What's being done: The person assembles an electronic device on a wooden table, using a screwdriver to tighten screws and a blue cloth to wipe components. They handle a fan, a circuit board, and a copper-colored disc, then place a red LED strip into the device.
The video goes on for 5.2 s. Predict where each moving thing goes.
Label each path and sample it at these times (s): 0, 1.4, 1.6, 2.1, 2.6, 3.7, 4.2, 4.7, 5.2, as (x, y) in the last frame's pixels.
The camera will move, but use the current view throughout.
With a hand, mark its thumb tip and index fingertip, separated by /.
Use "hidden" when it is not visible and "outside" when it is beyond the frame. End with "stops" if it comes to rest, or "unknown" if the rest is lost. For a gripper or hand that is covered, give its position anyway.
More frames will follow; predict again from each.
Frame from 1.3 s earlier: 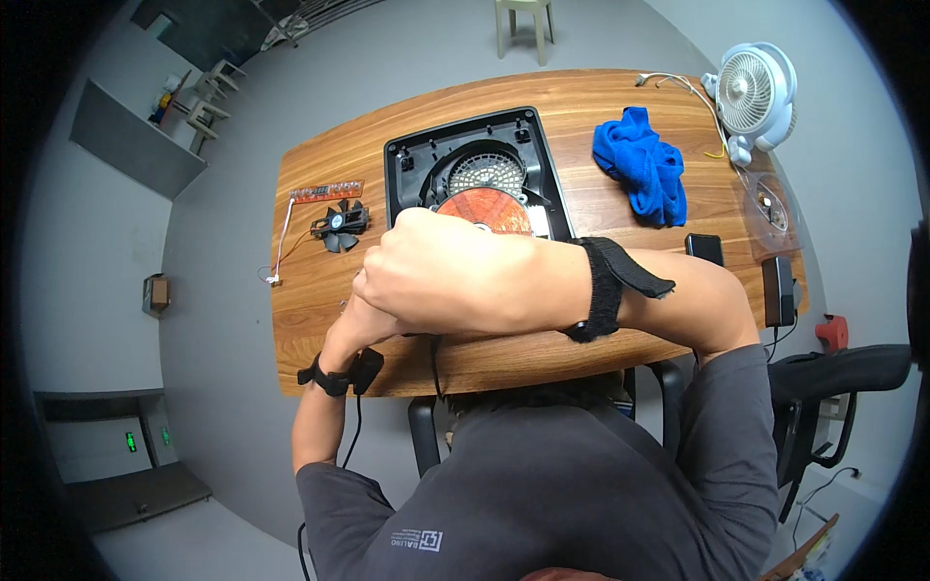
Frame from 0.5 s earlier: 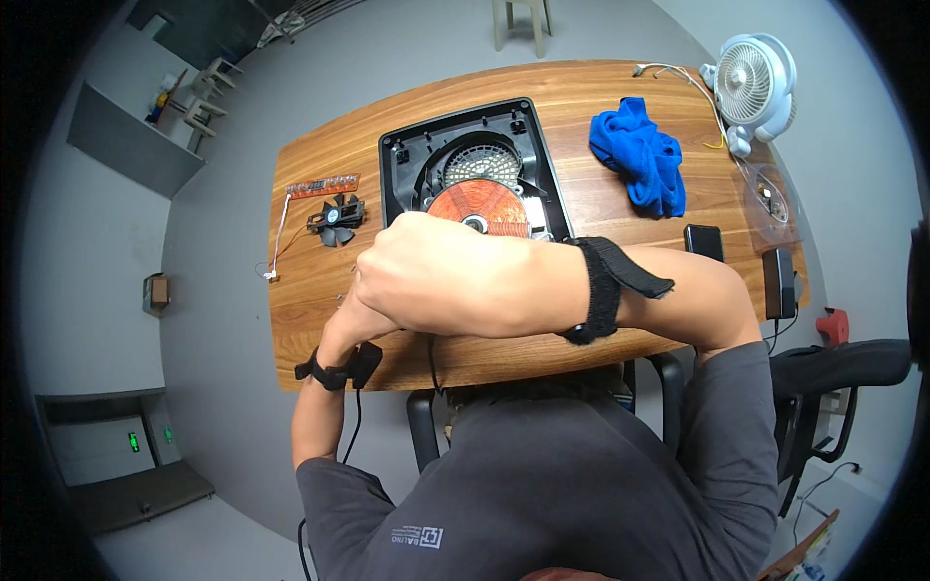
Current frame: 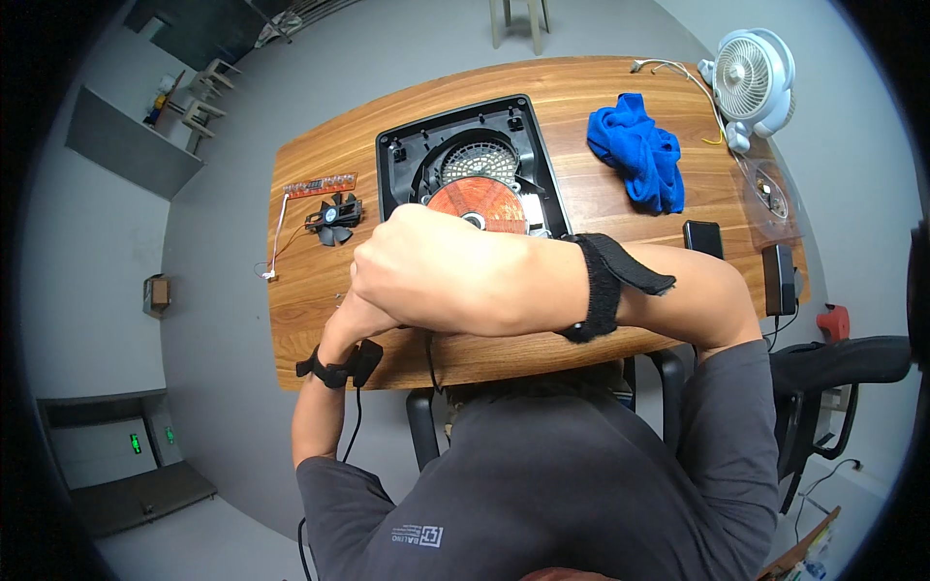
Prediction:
stars-and-stripes screwdriver: hidden (368, 249) (364, 244) (398, 201) (473, 174) (524, 166) (528, 166) (542, 150) (573, 136)
left hand: (427, 301)/(417, 275) (398, 266)/(383, 247) (381, 257)/(371, 234) (351, 266)/(346, 255) (353, 253)/(349, 250) (446, 212)/(447, 202) (450, 212)/(451, 199) (482, 210)/(484, 177) (512, 236)/(505, 176)
right hand: (411, 296)/(411, 289) (385, 276)/(369, 237) (374, 267)/(360, 234) (414, 211)/(400, 178) (491, 178)/(485, 149) (543, 170)/(539, 147) (546, 169)/(545, 148) (556, 151)/(555, 130) (589, 138)/(591, 117)

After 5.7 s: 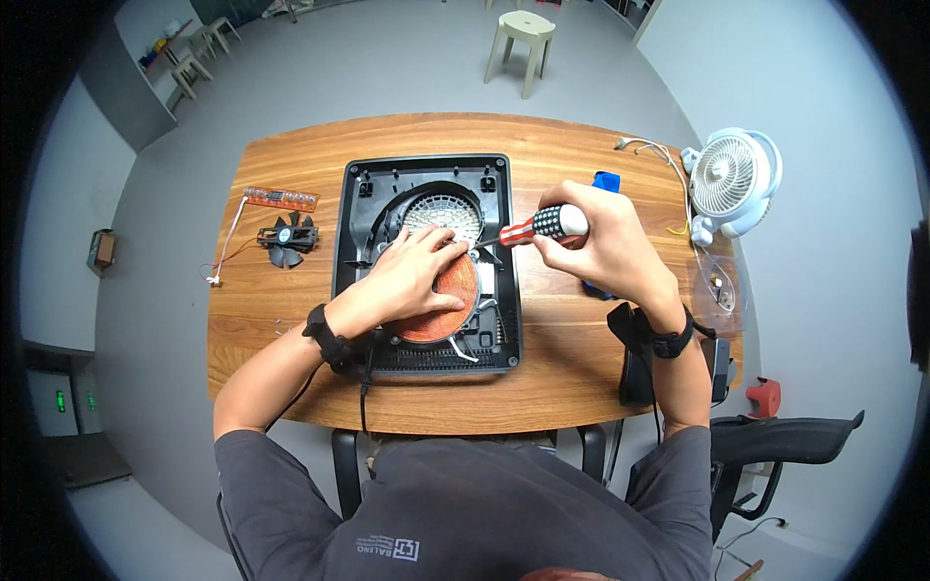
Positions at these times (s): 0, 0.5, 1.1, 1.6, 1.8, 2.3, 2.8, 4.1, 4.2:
stars-and-stripes screwdriver: (529, 229) (518, 228) (493, 210) (455, 195) (464, 196) hidden hidden hidden hidden
left hand: (458, 303)/(465, 243) (458, 304)/(464, 241) (459, 301)/(464, 241) (478, 232)/(468, 209) (481, 229)/(468, 206) (486, 234)/(482, 201) (481, 234)/(478, 210) stops
right hand: (540, 240)/(547, 213) (526, 240)/(534, 212) (469, 226)/(512, 207) (430, 198)/(481, 203) (452, 215)/(475, 185) (466, 194)/(495, 188) (465, 201)/(495, 188) (467, 208)/(475, 191) (467, 208)/(478, 194)

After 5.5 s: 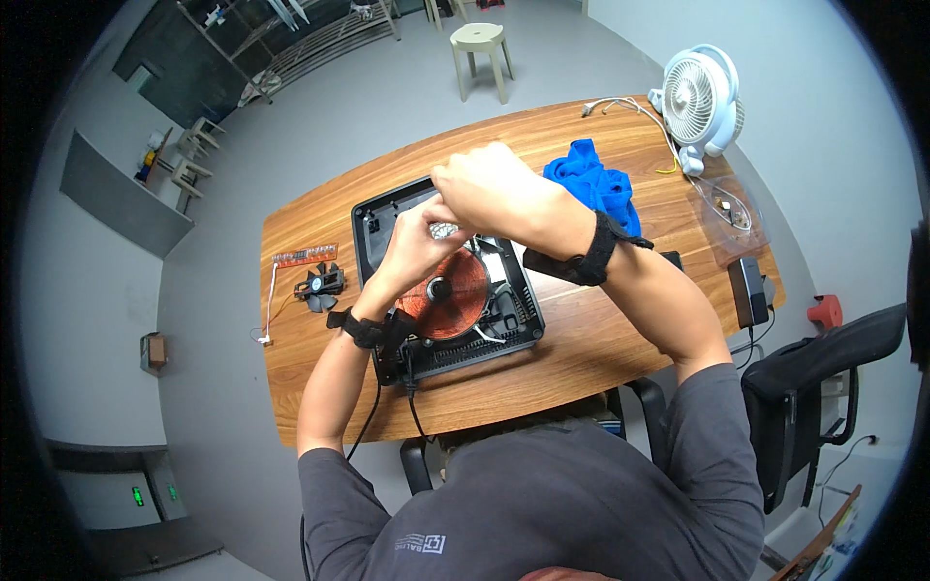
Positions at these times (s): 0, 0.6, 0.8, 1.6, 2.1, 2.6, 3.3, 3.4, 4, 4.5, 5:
stars-and-stripes screwdriver: hidden hidden hidden hidden (449, 209) (483, 207) (471, 227) (452, 231) (414, 331) (534, 261) (554, 272)
left hand: (468, 234)/(460, 217) (467, 235)/(457, 219) (467, 235)/(459, 215) (471, 235)/(464, 220) (466, 230)/(461, 206) (454, 259)/(458, 240) (450, 255)/(460, 234) (448, 258)/(458, 230) (412, 309)/(412, 299) (317, 288)/(315, 271) (323, 289)/(324, 270)
right hand: (451, 212)/(454, 187) (448, 213)/(453, 194) (451, 225)/(451, 199) (451, 213)/(463, 196) (461, 222)/(455, 196) (483, 204)/(485, 180) (480, 217)/(479, 188) (478, 224)/(476, 194) (470, 316)/(473, 292) (568, 262)/(583, 253) (577, 273)/(594, 267)

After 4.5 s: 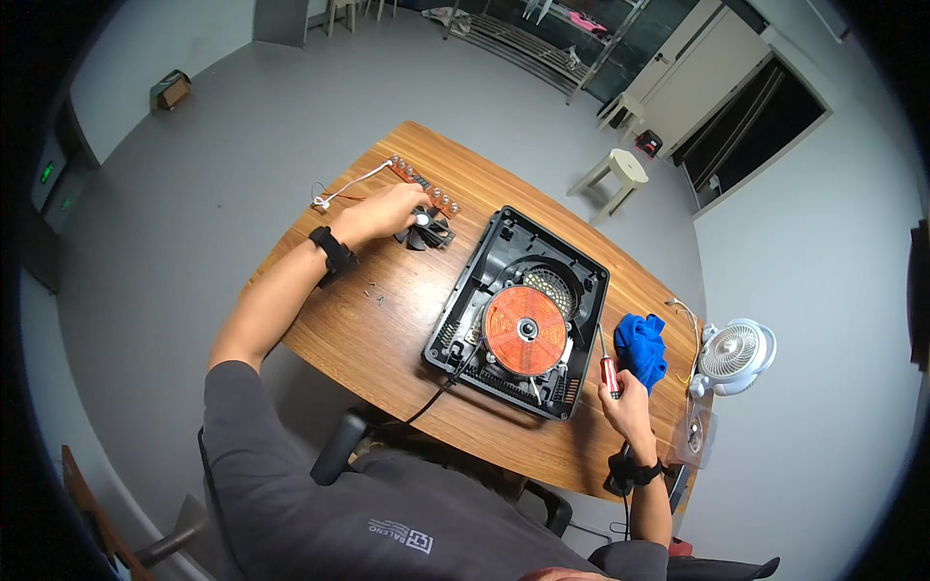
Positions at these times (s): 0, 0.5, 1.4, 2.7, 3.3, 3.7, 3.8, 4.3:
stars-and-stripes screwdriver: (607, 370) (597, 385) (594, 385) (602, 414) stops
black cooling fan: (424, 227) (425, 229) (449, 176) (585, 206) (654, 231) (622, 246) (617, 247) (627, 251)
blue cloth: (641, 349) (641, 349) (641, 349) (638, 341) (676, 261) (651, 274) (644, 275) (640, 274)
left hand: (418, 221)/(431, 208) (407, 224)/(423, 213) (431, 180)/(454, 154) (555, 223)/(580, 197) (642, 257)/(649, 221) (613, 272)/(620, 262) (606, 272)/(613, 266) (592, 280)/(614, 255)
right hand: (603, 385)/(613, 387) (592, 395)/(602, 401) (581, 399)/(595, 402) (647, 332)/(664, 322) (704, 270)/(707, 237) (663, 256)/(688, 222) (663, 250)/(682, 224) (663, 240)/(672, 235)

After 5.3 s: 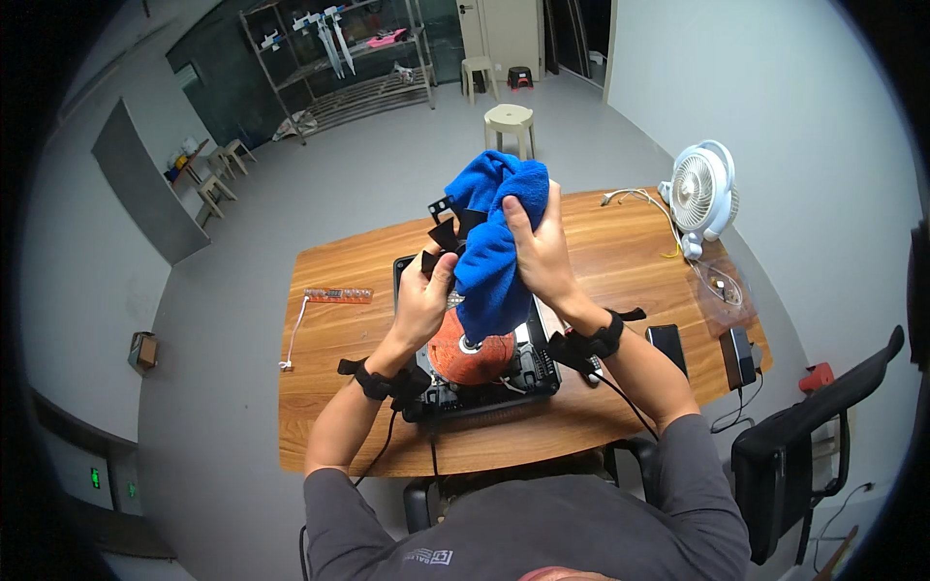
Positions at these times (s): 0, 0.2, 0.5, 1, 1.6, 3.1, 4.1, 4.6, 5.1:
black cooling fan: (449, 237) (440, 243) (446, 244) (443, 241) (458, 249) (446, 246) (451, 275) (429, 257) (421, 219)
blue cloth: (494, 237) (484, 258) (491, 267) (505, 238) (509, 253) (525, 222) (506, 284) (515, 226) (490, 250)
left hand: (449, 253)/(461, 240) (443, 251)/(456, 236) (449, 262)/(460, 244) (419, 244)/(437, 227) (457, 267)/(450, 233) (440, 252)/(436, 240) (446, 274)/(445, 253) (421, 255)/(423, 236) (411, 223)/(417, 213)
right hand: (498, 206)/(517, 180) (474, 255)/(488, 191) (470, 248)/(485, 198) (508, 216)/(518, 183) (480, 240)/(495, 194) (536, 178)/(545, 166) (473, 275)/(472, 224) (500, 217)/(517, 170) (487, 223)/(515, 183)

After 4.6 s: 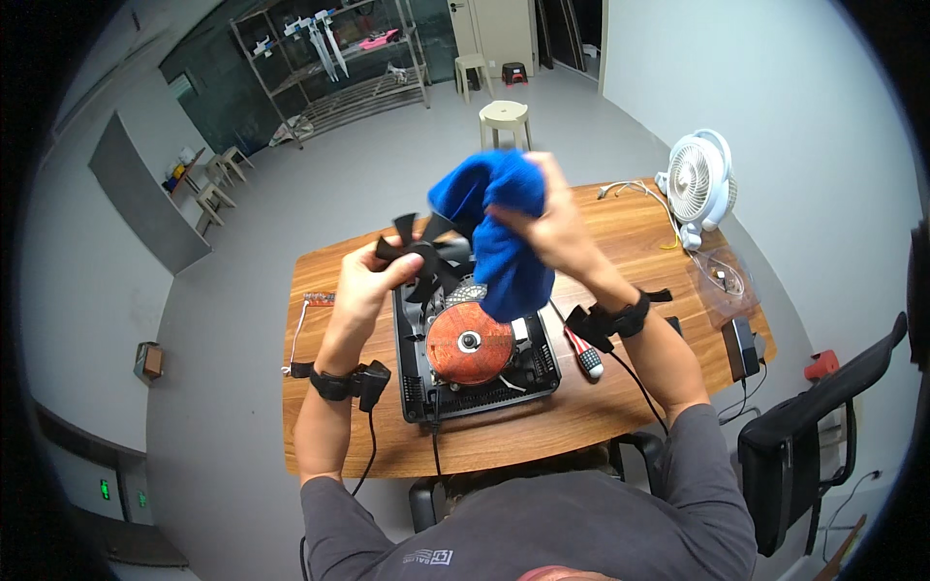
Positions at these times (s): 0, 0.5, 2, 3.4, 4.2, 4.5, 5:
black cooling fan: (421, 259) (412, 222) (440, 246) (422, 249) (440, 253) (436, 250) (435, 268)
blue cloth: (501, 225) (476, 250) (482, 272) (588, 266) (587, 254) stops
left hand: (413, 257)/(415, 238) (402, 226)/(408, 216) (445, 254)/(439, 248) (411, 253)/(412, 249) (439, 269)/(428, 262) (426, 268)/(414, 253) (424, 279)/(425, 251)
right hand: (489, 215)/(505, 168) (476, 222)/(504, 181) (462, 258)/(473, 207) (566, 251)/(566, 218) (455, 257)/(453, 243) (466, 217)/(437, 246) (455, 264)/(438, 261)

